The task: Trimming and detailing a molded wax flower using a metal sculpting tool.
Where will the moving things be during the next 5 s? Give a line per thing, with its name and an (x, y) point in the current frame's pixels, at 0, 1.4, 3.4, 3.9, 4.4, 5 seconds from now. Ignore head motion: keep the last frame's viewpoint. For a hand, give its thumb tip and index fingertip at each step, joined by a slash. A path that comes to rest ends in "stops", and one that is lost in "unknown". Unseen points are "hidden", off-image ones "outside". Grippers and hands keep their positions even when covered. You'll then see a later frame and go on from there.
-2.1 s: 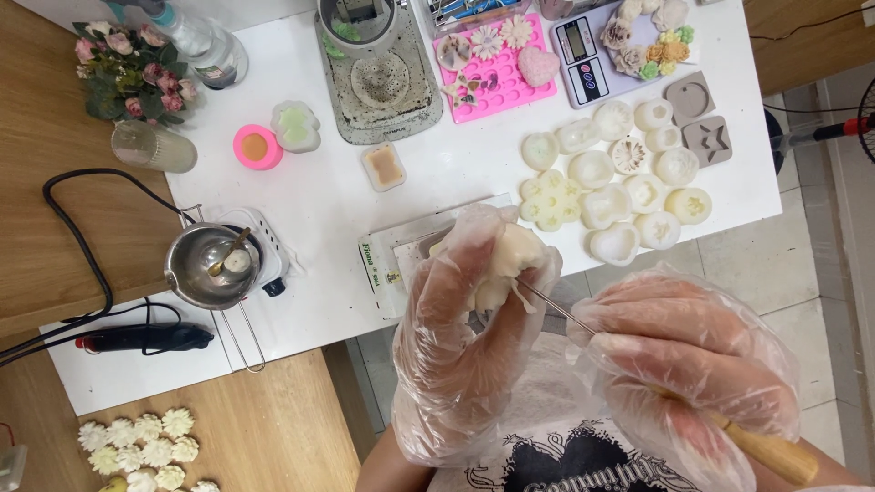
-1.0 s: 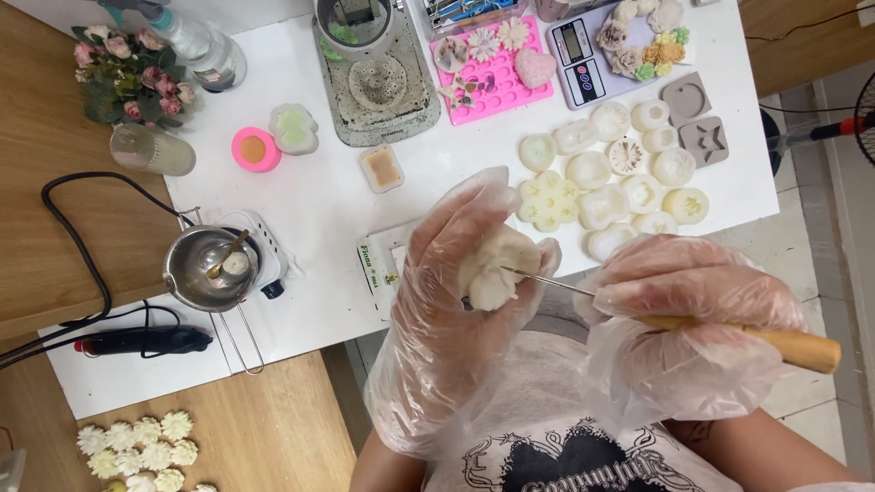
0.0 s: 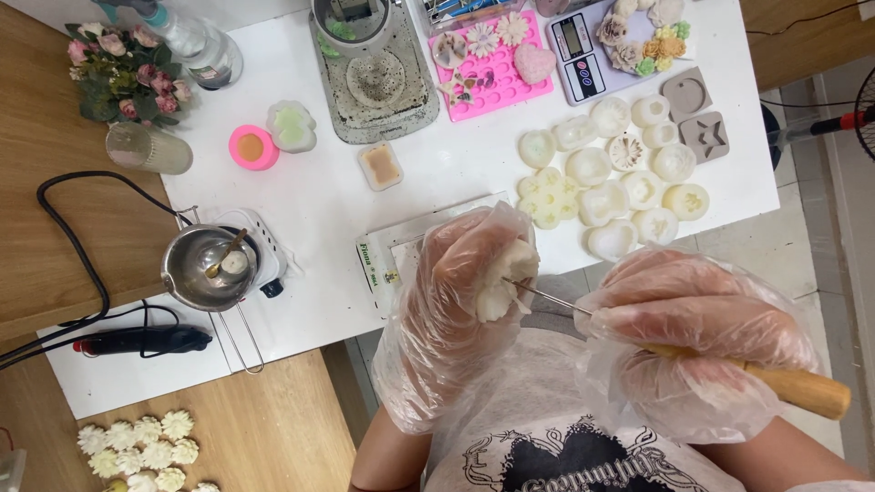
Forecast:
white wax flower: (502, 280) (493, 259) (509, 306) (505, 305) (503, 301) (499, 297)
metal sculpting tool with wooden handle: (675, 348) (650, 296) hidden hidden (694, 384) (682, 391)
left hand: (525, 286)/(501, 222) (522, 259)/(497, 208) (533, 306)/(517, 250) (534, 303)/(508, 245) (537, 297)/(506, 242) (527, 285)/(501, 231)
right hand: (605, 350)/(611, 321) (636, 295)/(624, 283) unknown

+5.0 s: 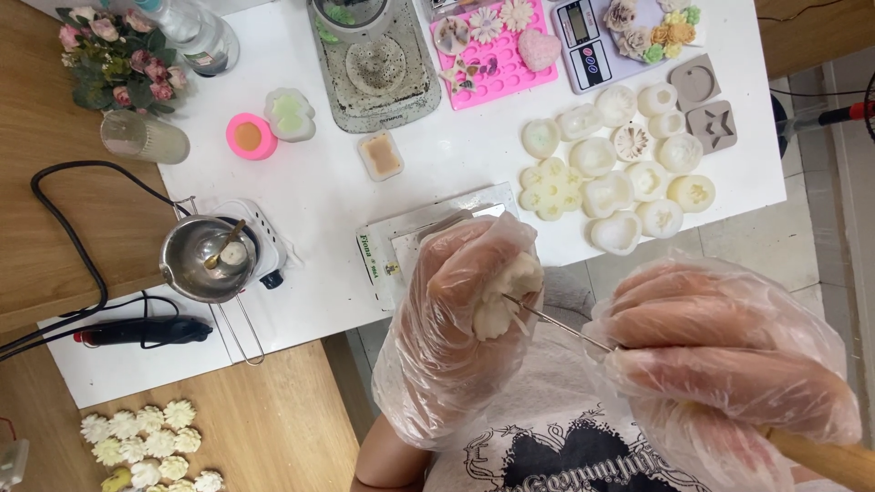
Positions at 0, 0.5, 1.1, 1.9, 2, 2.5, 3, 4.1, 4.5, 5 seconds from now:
white wax flower: (503, 295) (506, 287) (512, 295) (516, 289) (515, 289) (516, 304) (531, 320) (527, 320) (523, 316) (533, 311)
metal sculpting tool with wooden handle: (694, 398) (727, 391) (710, 402) (703, 372) (691, 372) (736, 422) (708, 431) (708, 423) (685, 431) (695, 418)
left hand: (533, 281)/(506, 227) (546, 281)/(514, 222) (548, 286)/(512, 233) (550, 288)/(534, 226) (549, 288)/(536, 226) (556, 295)/(529, 248) (580, 313)/(540, 261) (570, 317)/(535, 262) (562, 307)/(532, 250) (564, 301)/(535, 252)
right hand: (634, 426)/(620, 359) (679, 388)/(657, 336) (638, 430)/(636, 365) (625, 384)/(608, 343) (615, 386)/(599, 341) (662, 458)/(676, 414) (679, 483)/(665, 413) (668, 474)/(666, 413) (645, 471)/(634, 405) (613, 426)/(634, 388)

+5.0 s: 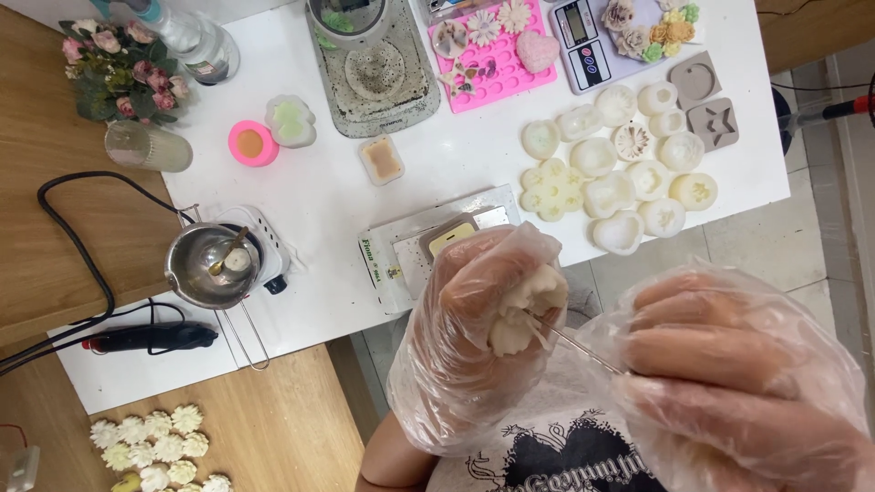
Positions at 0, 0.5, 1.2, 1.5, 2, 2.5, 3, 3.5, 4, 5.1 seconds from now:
white wax flower: (525, 310) (519, 312) (526, 314) (525, 312) (530, 305) (531, 291) (463, 209) (476, 209) (484, 208) (485, 222)
metal sculpting tool with wooden handle: (686, 414) (706, 422) (708, 418) (705, 420) (687, 419) (672, 407) (607, 304) (603, 302) (608, 303) (621, 306)
left hand: (557, 300)/(524, 251) (554, 303)/(521, 248) (563, 307)/(533, 249) (558, 300)/(530, 248) (547, 296)/(537, 233) (541, 279)/(538, 225) (477, 203)/(455, 162) (478, 207)/(462, 154) (485, 207)/(470, 151) (515, 221)/(481, 172)
right hand: (606, 424)/(624, 385) (658, 460)/(653, 408) (646, 444)/(653, 397) (634, 440)/(638, 395) (612, 426)/(624, 389) (612, 420)/(616, 367) (546, 262)/(558, 276) (537, 265)/(552, 277) (541, 269)/(550, 278) (556, 274)/(584, 287)

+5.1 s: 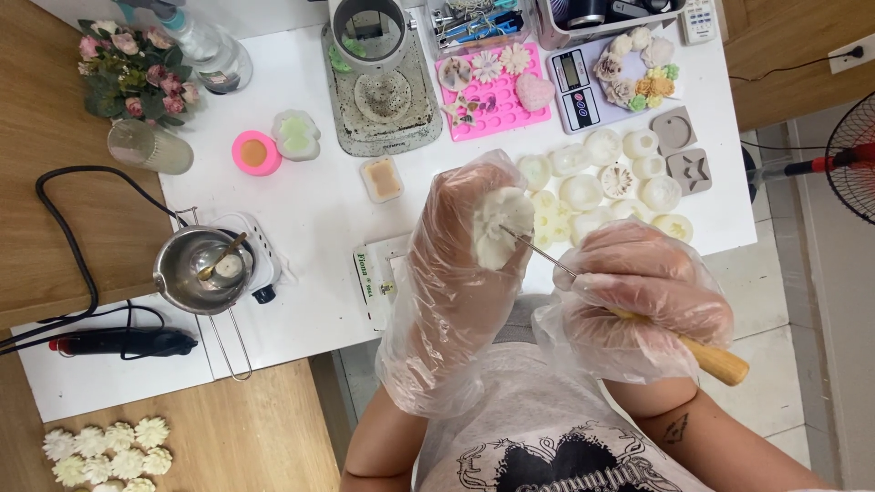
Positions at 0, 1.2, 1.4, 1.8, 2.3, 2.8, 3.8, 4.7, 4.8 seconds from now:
metal sculpting tool with wooden handle: (623, 307) (614, 316) (616, 316) (608, 317) (602, 315) (601, 317) (594, 306) (644, 291) (641, 287)
left hand: (526, 229)/(503, 179) (526, 223)/(501, 178) (530, 223)/(502, 177) (530, 216)/(501, 182) (534, 215)/(498, 182) (532, 214)/(496, 181) (529, 215)/(500, 180) (559, 238)/(514, 189) (561, 239)/(516, 190)
right hand: (563, 279)/(589, 290) (554, 287)/(577, 295) (552, 290)/(582, 294) (550, 292)/(573, 294) (545, 300)/(568, 293) (543, 294)/(562, 290) (540, 283)/(549, 279) (612, 275)/(609, 277) (622, 282)/(609, 278)

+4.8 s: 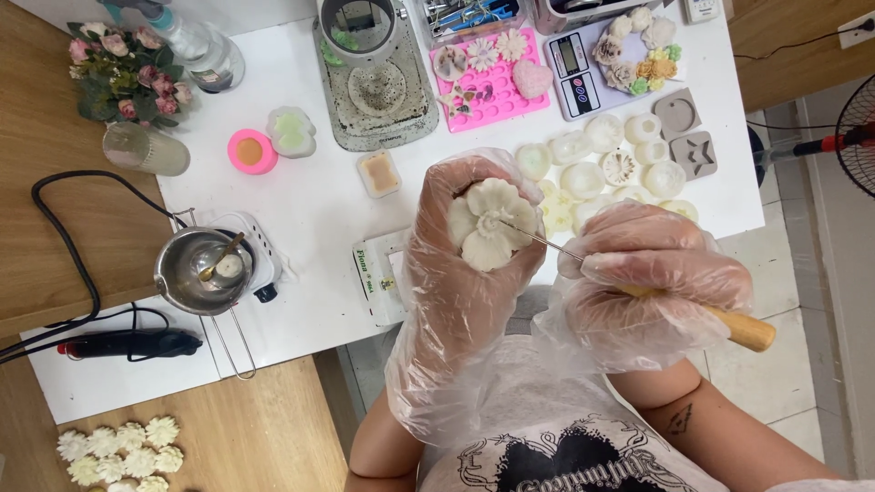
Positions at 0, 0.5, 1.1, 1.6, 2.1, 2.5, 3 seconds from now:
metal sculpting tool with wooden handle: (636, 286) (634, 283) (643, 288) (637, 278) (637, 275) (628, 272) (618, 229)
left hand: (554, 236)/(506, 187) (555, 235)/(509, 187) (557, 233)/(511, 187) (554, 236)/(511, 186) (544, 230)/(500, 183) (536, 225)/(501, 186) (537, 232)/(498, 177)
right hand: (616, 281)/(604, 275) (603, 272)/(592, 272) (587, 262)/(601, 277) (630, 276)/(602, 271) (630, 275)/(594, 257) (611, 275)/(577, 261) (622, 236)/(597, 224)

